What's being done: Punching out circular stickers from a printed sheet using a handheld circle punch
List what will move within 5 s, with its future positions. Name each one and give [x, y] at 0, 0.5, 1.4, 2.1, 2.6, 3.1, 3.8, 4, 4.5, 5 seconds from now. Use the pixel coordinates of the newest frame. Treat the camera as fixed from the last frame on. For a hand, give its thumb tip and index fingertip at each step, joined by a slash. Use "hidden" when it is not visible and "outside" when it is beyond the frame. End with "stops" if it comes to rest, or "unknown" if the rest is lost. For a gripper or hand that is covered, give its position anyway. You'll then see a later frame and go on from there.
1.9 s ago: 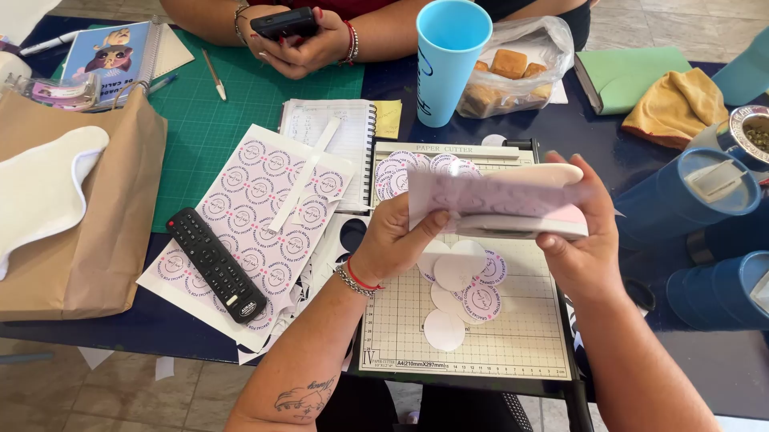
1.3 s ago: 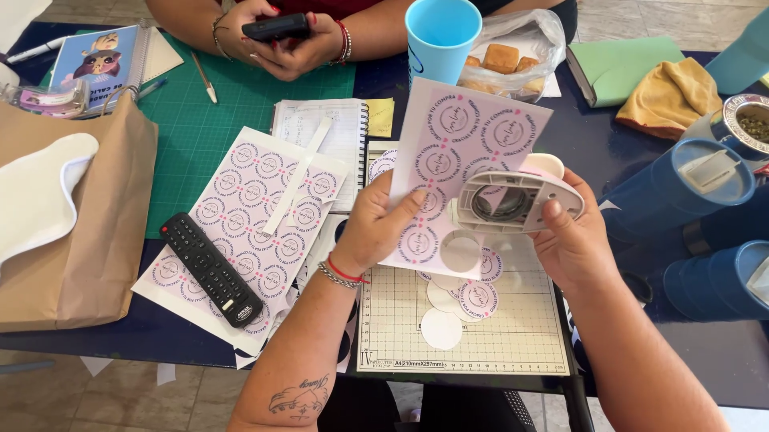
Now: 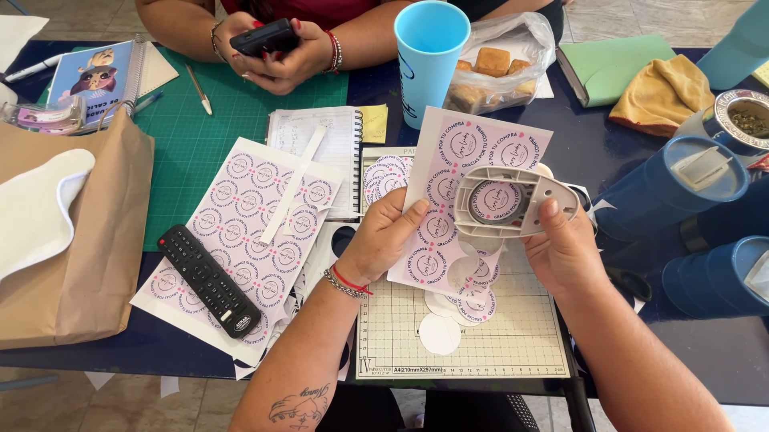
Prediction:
pink and white circle punch: [514, 203] [515, 202] [514, 203] [514, 202] [514, 202] [514, 202] [523, 204] [526, 200] [508, 205] [492, 196]
partly punched pink sticker sheet: [461, 198] [463, 198] [461, 199] [461, 199] [462, 199] [461, 198] [466, 198] [469, 195] [440, 205] [423, 217]
left hand: [427, 195]/[439, 201] [429, 192]/[438, 203] [425, 196]/[437, 204] [427, 196]/[439, 203] [427, 195]/[437, 204] [428, 194]/[438, 202] [443, 209]/[447, 203] [446, 212]/[451, 201] [424, 218]/[431, 198] [423, 217]/[432, 210]
right hand: [546, 191]/[535, 175] [544, 191]/[536, 179] [542, 190]/[538, 179] [540, 189]/[543, 180] [539, 188]/[542, 182] [537, 190]/[541, 181] [551, 194]/[557, 193] [554, 192]/[558, 190] [531, 219]/[564, 185] [523, 221]/[556, 150]

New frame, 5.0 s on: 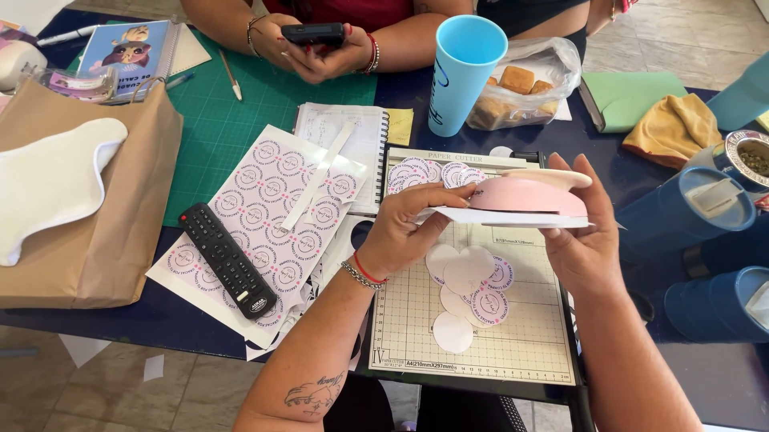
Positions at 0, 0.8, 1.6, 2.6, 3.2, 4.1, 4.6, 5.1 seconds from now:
pink and white circle punch: [519, 200] [536, 205] [545, 210] [544, 206] stops
partly punched pink sticker sheet: [457, 212] [462, 174] [467, 230] [463, 238] stops
left hand: [456, 212]/[467, 206] [442, 202]/[445, 170] [459, 202]/[470, 201] stops
right hand: [548, 227]/[584, 163] [570, 231]/[564, 186] [584, 205]/[551, 181] [586, 200]/[545, 184] [584, 201]/[548, 183] stops

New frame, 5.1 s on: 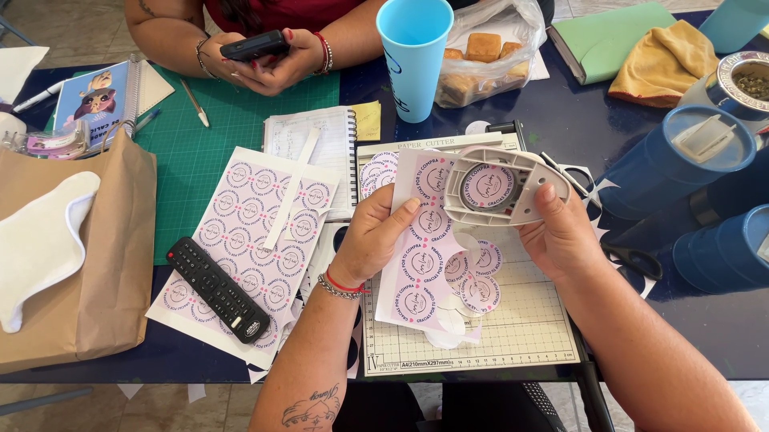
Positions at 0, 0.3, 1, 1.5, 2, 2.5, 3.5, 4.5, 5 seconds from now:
pink and white circle punch: [505, 186] [505, 186] [505, 187] [507, 190] [508, 193] [508, 194] [515, 191] [519, 199] [515, 209]
partly punched pink sticker sheet: [428, 238] [429, 238] [431, 239] [436, 245] [441, 247] [425, 249] [350, 200] [309, 190] [312, 189]
left hand: [413, 198]/[426, 197] [415, 197]/[428, 194] [416, 197]/[428, 196] [422, 198]/[431, 202] [435, 213]/[437, 203] [420, 220]/[424, 208] [317, 178]/[306, 148] [284, 163]/[263, 142] [290, 167]/[284, 147]
right hand: [542, 177]/[514, 164] [540, 178]/[517, 165] [542, 177]/[531, 175] [546, 184]/[542, 182] [542, 187]/[547, 187] [539, 212]/[546, 150] [533, 228]/[581, 152] [524, 231]/[565, 158] [519, 236]/[551, 163]

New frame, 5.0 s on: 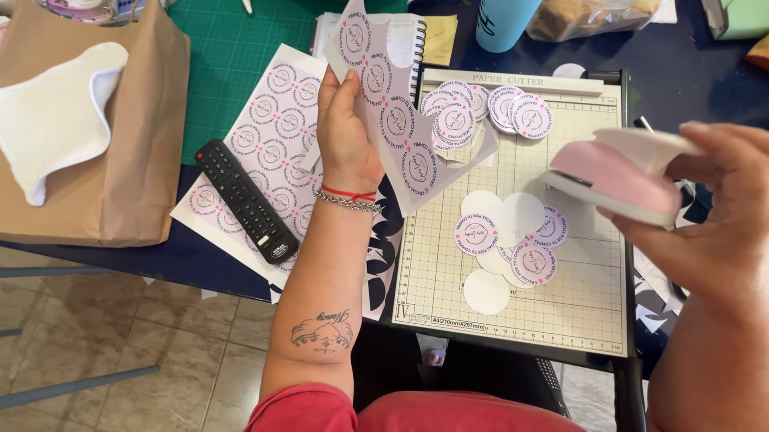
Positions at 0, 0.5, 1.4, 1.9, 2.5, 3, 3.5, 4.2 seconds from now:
pink and white circle punch: [619, 178] [628, 180] [604, 176] [617, 171] [647, 157] [649, 155] [645, 156] [638, 157]
partly punched pink sticker sheet: [387, 106] [390, 102] [348, 262] [450, 306] stops
round printed sticker: [476, 234] [476, 234] [476, 234] [485, 242] [482, 218] [473, 176] [464, 134] [464, 134]
round printed sticker: [521, 214] [521, 214] [521, 214] [521, 214] [521, 214] [521, 214] [499, 232] [504, 232]
left hand: [350, 77]/[346, 52] [348, 81]/[342, 59] [314, 219]/[274, 171] [483, 257]/[472, 223] [488, 223]/[487, 190] [508, 132]/[499, 109] [509, 260]/[495, 216] [501, 236]/[500, 229]
right hand: [610, 210]/[696, 127] [618, 220]/[726, 135] [636, 165]/[696, 120] [655, 158]/[709, 118] [697, 143]/[747, 117] [698, 141]/[752, 121] [692, 142]/[751, 121] [682, 144]/[740, 125]

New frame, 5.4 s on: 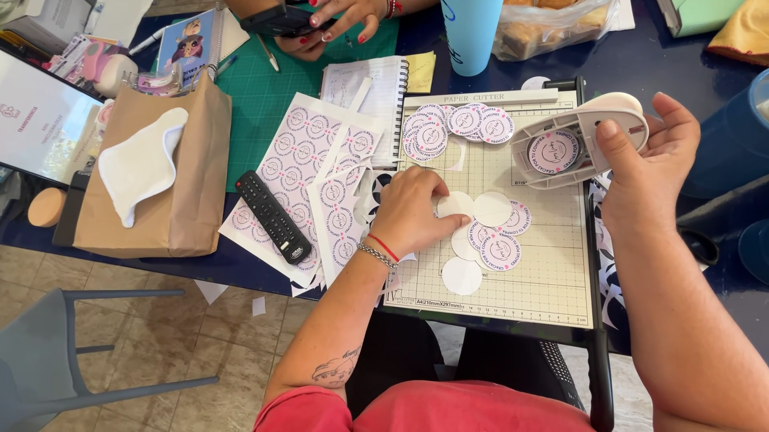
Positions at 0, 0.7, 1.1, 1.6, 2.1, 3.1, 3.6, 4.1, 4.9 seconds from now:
round printed sticker: [455, 209] [462, 209] [457, 199] [427, 137] stops
round printed sticker: [493, 209] [493, 209] [493, 209] [493, 209] [493, 209] [493, 209] [491, 225] [518, 221] [518, 221]
round sticker with white back: [461, 275] [461, 275] [461, 275] [461, 275] [461, 275] [460, 284] hidden hidden [502, 286]
round printed sticker: [500, 251] [500, 251] [500, 251] [500, 251] [500, 251] [500, 251] [509, 269] [544, 269] [544, 269]
round printed sticker: [514, 218] [514, 218] [514, 218] [514, 218] [514, 218] [514, 218] [517, 230] [552, 220] [552, 220]
round sticker with white back: [467, 244] [467, 244] [467, 244] [467, 244] [467, 244] [467, 244] [475, 250] [483, 256] [507, 247]
round printed sticker: [484, 234] [484, 234] [484, 234] [484, 234] [484, 234] [484, 234] [489, 254] [535, 245] [535, 245]
left hand: [468, 220]/[444, 199] [460, 212]/[451, 181] [444, 194]/[437, 165] [419, 125]/[433, 116] [446, 248]/[456, 235] [451, 290]/[453, 295] [495, 316]/[499, 279] [491, 329]/[486, 286] [517, 365]/[509, 274]

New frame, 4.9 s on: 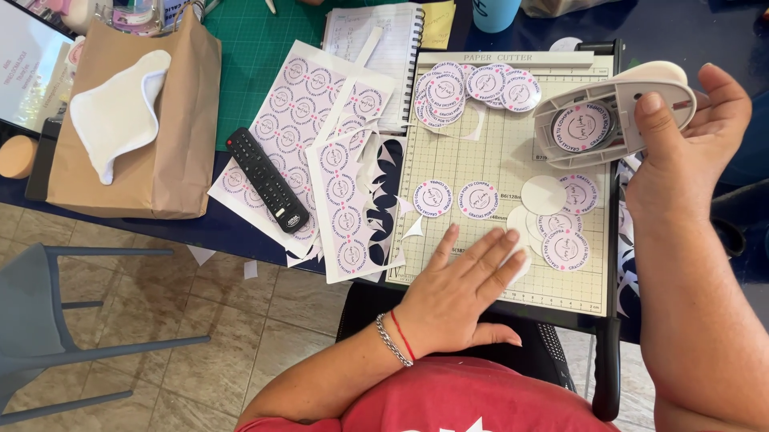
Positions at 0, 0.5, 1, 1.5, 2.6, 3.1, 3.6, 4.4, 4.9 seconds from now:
pink and white circle punch: [613, 118] [613, 116] [622, 113] [630, 105] [650, 95] [654, 93] [657, 92] [646, 95] [643, 96]
round printed sticker: [543, 194] [543, 194] [543, 194] [559, 194] hidden hidden hidden hidden hidden
round printed sticker: [478, 199] [457, 256] [448, 99] [456, 93] stops
round printed sticker: [577, 194] [577, 194] [577, 194] [577, 194] [577, 194] [572, 177] [583, 149] stops
round printed sticker: hidden hidden hidden hidden hidden hidden [544, 190] [538, 193] [533, 168]
left hand: [522, 345]/[523, 253] [458, 292]/[456, 275] [438, 109]/[452, 108] [548, 209]/[554, 176] [563, 203]/[546, 175] [578, 182]/[570, 158] [576, 137]/[570, 134] [519, 213]/[543, 177] [523, 165]/[530, 151]
right hand: [647, 102]/[706, 76] [646, 99]/[711, 72] [666, 92]/[714, 75] [682, 87]/[729, 71] [714, 78]/[750, 70] [721, 75]/[750, 69] [722, 78]/[752, 72] [705, 78]/[743, 72] [701, 79]/[741, 73]

